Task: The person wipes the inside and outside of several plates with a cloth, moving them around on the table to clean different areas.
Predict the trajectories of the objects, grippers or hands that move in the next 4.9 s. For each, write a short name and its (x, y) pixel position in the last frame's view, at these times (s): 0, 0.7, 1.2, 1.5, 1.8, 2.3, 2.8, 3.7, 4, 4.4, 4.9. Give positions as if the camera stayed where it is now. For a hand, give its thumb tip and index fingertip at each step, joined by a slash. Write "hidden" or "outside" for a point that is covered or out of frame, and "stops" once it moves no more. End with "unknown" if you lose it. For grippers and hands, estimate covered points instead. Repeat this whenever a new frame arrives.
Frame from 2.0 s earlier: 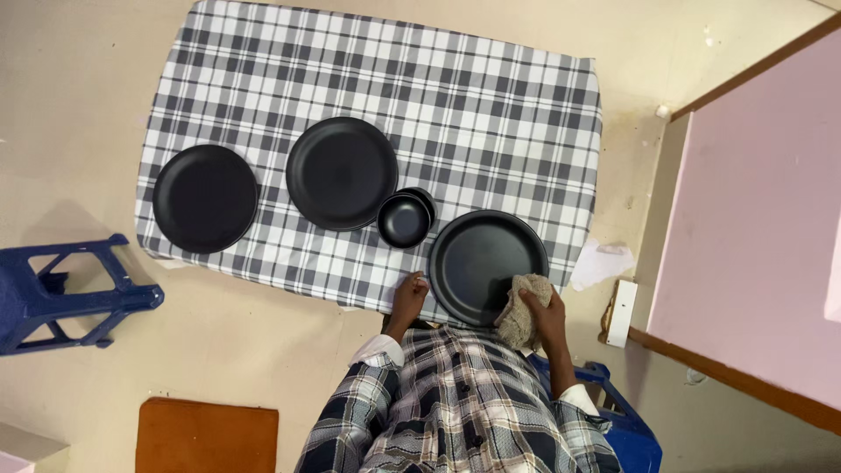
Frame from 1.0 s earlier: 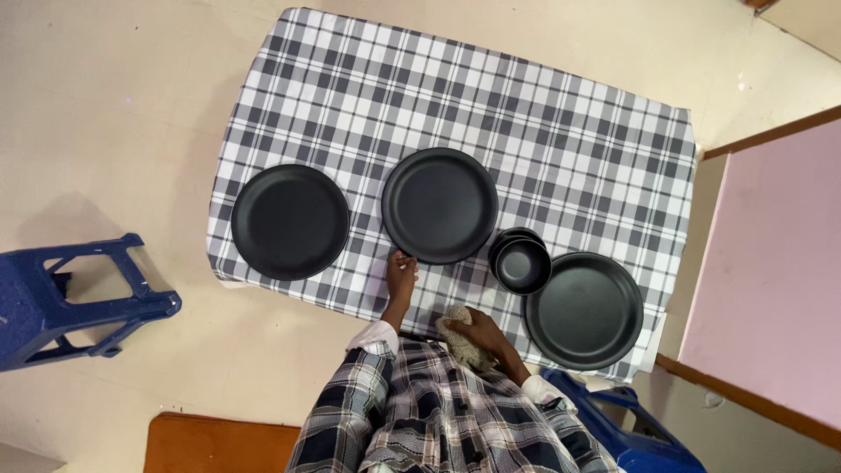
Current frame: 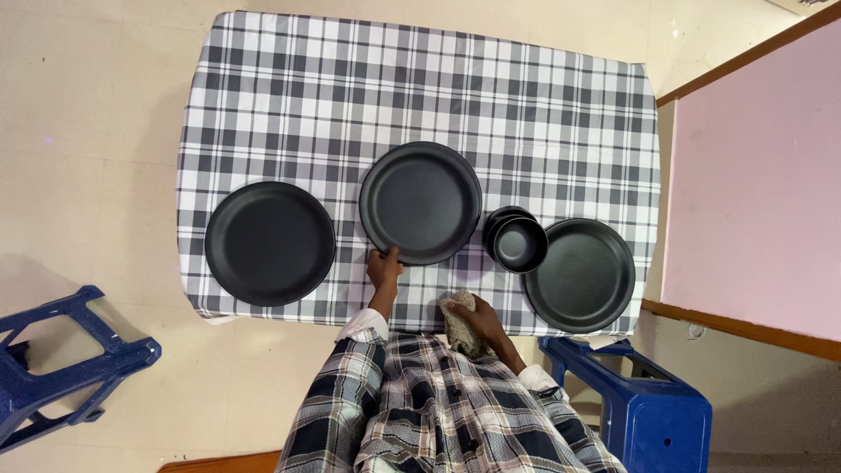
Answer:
black plate: (419, 204) (397, 245) (418, 283) (427, 263) (435, 292) (448, 297) (411, 257) (455, 307) (482, 320) (495, 320) (607, 391)
beige woven cloth: (461, 325) (444, 308) (442, 256) (405, 315) (464, 266) (436, 284) (440, 338) (477, 354) (507, 316) (492, 379) (676, 413)
left hand: (399, 249)/(391, 257) (380, 291)/(374, 274) (400, 344)/(400, 333) (408, 340)/(406, 322) (407, 354)/(407, 336) (404, 358)/(401, 347) (385, 334)/(369, 305) (381, 349)/(399, 323) (414, 361)/(422, 343) (411, 359)/(423, 332) (530, 419)/(537, 388)
right hand: (451, 306)/(459, 300) (444, 306)/(448, 281) (437, 243)/(447, 208) (396, 329)/(386, 295) (456, 253)/(467, 220) (403, 280)/(414, 245) (425, 347)/(434, 311) (444, 374)/(447, 331) (481, 298)/(509, 271) (458, 393)/(471, 354) (648, 383)/(712, 397)

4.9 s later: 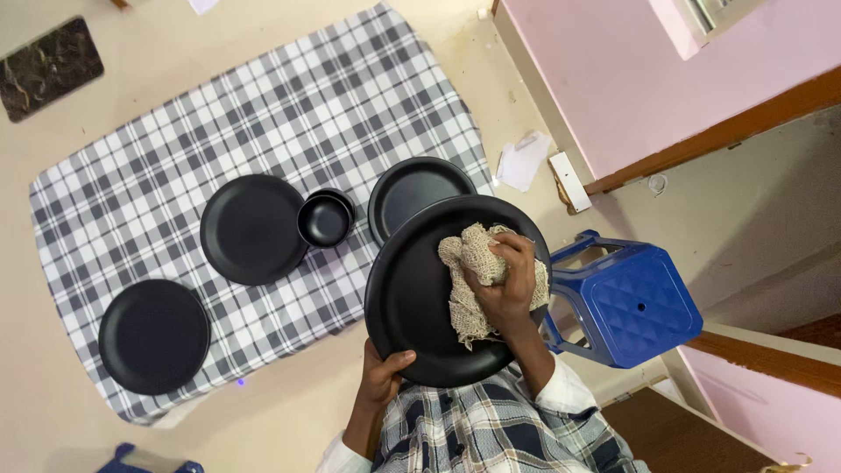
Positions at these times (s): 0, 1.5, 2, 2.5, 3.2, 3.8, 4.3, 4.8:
black plate: (457, 290) (515, 184) (509, 181) (528, 182) (509, 151) (463, 166) (449, 178) (456, 193)
beige woven cloth: (484, 276) (571, 209) (586, 192) (630, 167) (520, 117) (454, 147) (439, 148) (451, 122)
left hand: (411, 350)/(410, 320) (495, 233)/(489, 223) (504, 220)/(484, 208) (435, 204)/(399, 200) (495, 183)/(483, 188) (466, 200)/(462, 207) (459, 211)/(448, 210) (435, 255)/(458, 271)
right hand: (460, 264)/(493, 245) (568, 268)/(561, 193) (587, 227)/(573, 184) (606, 156)/(577, 137) (515, 110)/(511, 85) (443, 167)/(444, 131) (428, 159)/(431, 129) (417, 108)/(423, 83)

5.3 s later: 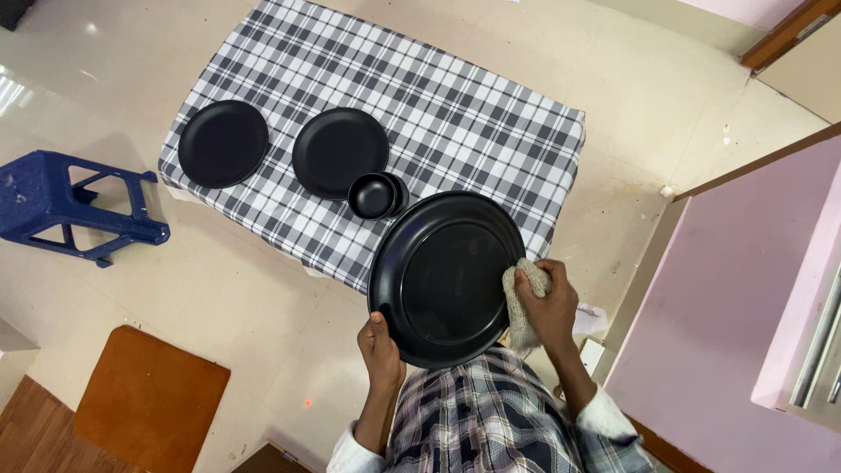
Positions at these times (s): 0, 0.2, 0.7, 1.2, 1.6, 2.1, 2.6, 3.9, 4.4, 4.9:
black plate: (447, 279) (466, 289) (477, 296) (479, 291) (488, 281) (446, 266) (464, 283) (459, 287) (456, 259) (440, 284)
beige woven cloth: (523, 302) (514, 248) (492, 281) (459, 294) (478, 312) (504, 320) (470, 298) (485, 247) (485, 298) (513, 278)
left hand: (374, 316)/(383, 343) (389, 315)/(397, 342) (391, 318)/(427, 308) (394, 326)/(423, 336) (416, 313)/(432, 302) (373, 319)/(397, 302) (375, 321)/(405, 308) (376, 316)/(405, 313) (380, 306)/(410, 292) (364, 331)/(388, 309)
right hand: (517, 271)/(538, 262) (505, 222)/(529, 211) (453, 294)/(463, 268) (410, 339)/(411, 313) (433, 384)/(429, 350) (479, 360)/(482, 332) (415, 348)/(409, 316) (439, 256)/(449, 233) (454, 343)/(452, 313) (479, 293)/(494, 265)

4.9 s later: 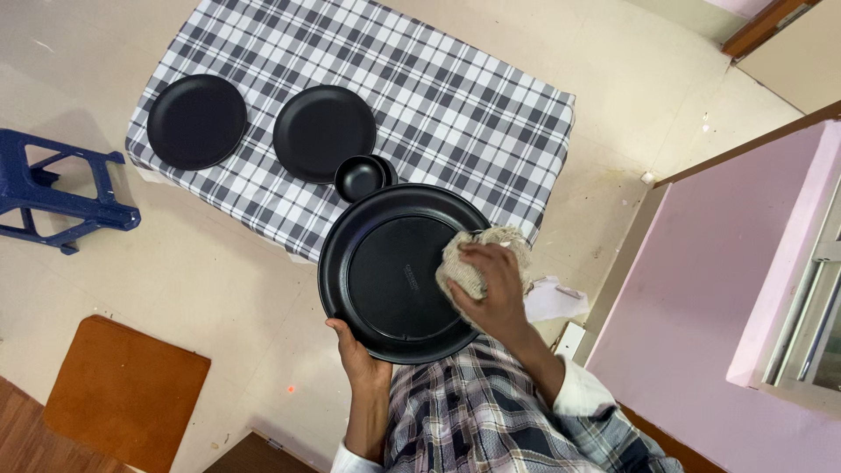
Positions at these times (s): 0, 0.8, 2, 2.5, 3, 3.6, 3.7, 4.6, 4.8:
black plate: (409, 273) (372, 274) (386, 306) (348, 264) (363, 262) (384, 286) (387, 290) (359, 288) (356, 294)
beige woven cloth: (480, 268) (447, 259) (445, 254) (446, 287) (466, 274) (435, 271) (407, 272) (375, 267) (388, 254)
left hand: (329, 322)/(355, 298) (293, 331)/(325, 301) (333, 333)/(344, 329) (269, 335)/(295, 317) (279, 317)/(290, 291) (301, 304)/(312, 334) (320, 307)/(335, 319) (333, 318)/(326, 337) (335, 326)/(325, 346)
right hand: (445, 283)/(461, 256) (441, 238)/(462, 219) (429, 255)/(433, 218) (439, 270)/(447, 245) (460, 263)/(473, 242) (428, 258)/(442, 234) (390, 273)/(396, 243) (364, 286)/(346, 262) (387, 265)/(376, 235)

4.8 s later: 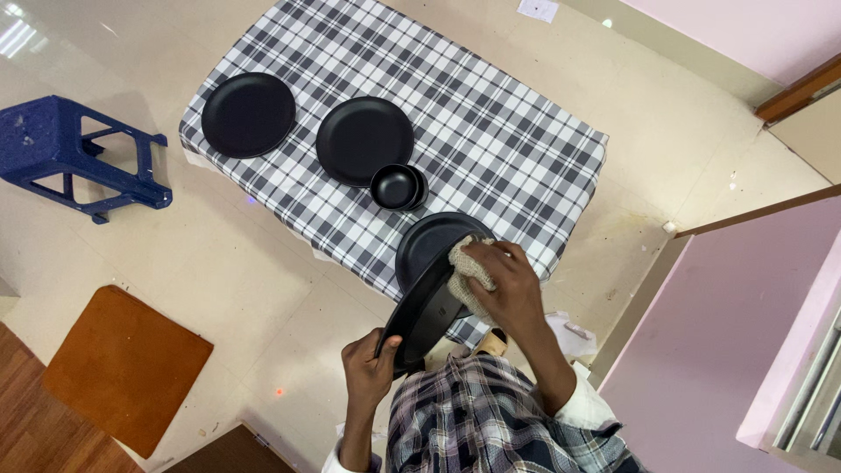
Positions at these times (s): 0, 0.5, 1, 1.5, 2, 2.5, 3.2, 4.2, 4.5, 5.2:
black plate: (426, 306) (425, 294) (414, 279) (386, 244) (398, 275) (468, 313) (683, 343) (600, 193) (573, 189) (530, 180)
beige woven cloth: (472, 272) (487, 270) (494, 281) (440, 354) (483, 362) (577, 370) (714, 448) (682, 187) (638, 175) (581, 148)
left hand: (404, 335)/(388, 353) (390, 330)/(384, 335) (355, 334)/(359, 345) (317, 317)/(341, 290) (326, 342)/(347, 311) (382, 351)/(411, 330) (597, 301)/(618, 316) (557, 217)/(588, 204) (543, 227)/(553, 212) (556, 221)/(554, 218)
right hand: (467, 282)/(464, 252) (490, 266)/(492, 238) (496, 267)/(497, 244) (436, 354)/(432, 325) (485, 357)/(479, 332) (594, 347)/(604, 320) (779, 406)/(735, 386) (653, 224)/(640, 210) (629, 209)/(609, 206) (585, 186)/(566, 190)

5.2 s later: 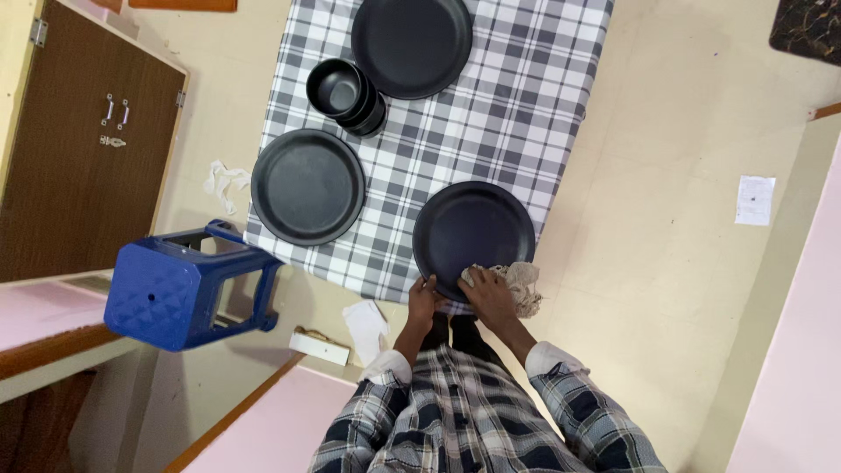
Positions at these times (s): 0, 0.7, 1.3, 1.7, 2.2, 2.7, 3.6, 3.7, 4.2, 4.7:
black plate: (473, 240) (548, 270) stops
beige woven cloth: (513, 286) (531, 303) (548, 362) (526, 369) (499, 380) (448, 361) (354, 351) (346, 341) (299, 271) (317, 188)
left hand: (433, 275)/(439, 274) (458, 294)/(455, 304) (484, 333)/(482, 335) (511, 349)/(524, 348) (480, 358)/(495, 349) (426, 334)/(429, 324) (320, 346)/(340, 331) (310, 335)/(330, 320) (272, 253)/(273, 251) (298, 177)/(317, 175)
right hand: (472, 297)/(461, 276) (488, 327)/(480, 302) (523, 355)/(521, 345) (519, 343)/(512, 337) (513, 369)/(509, 330) (447, 348)/(446, 327) (357, 323)/(369, 310) (353, 311)/(365, 298) (306, 266)/(292, 239) (306, 173)/(307, 164)

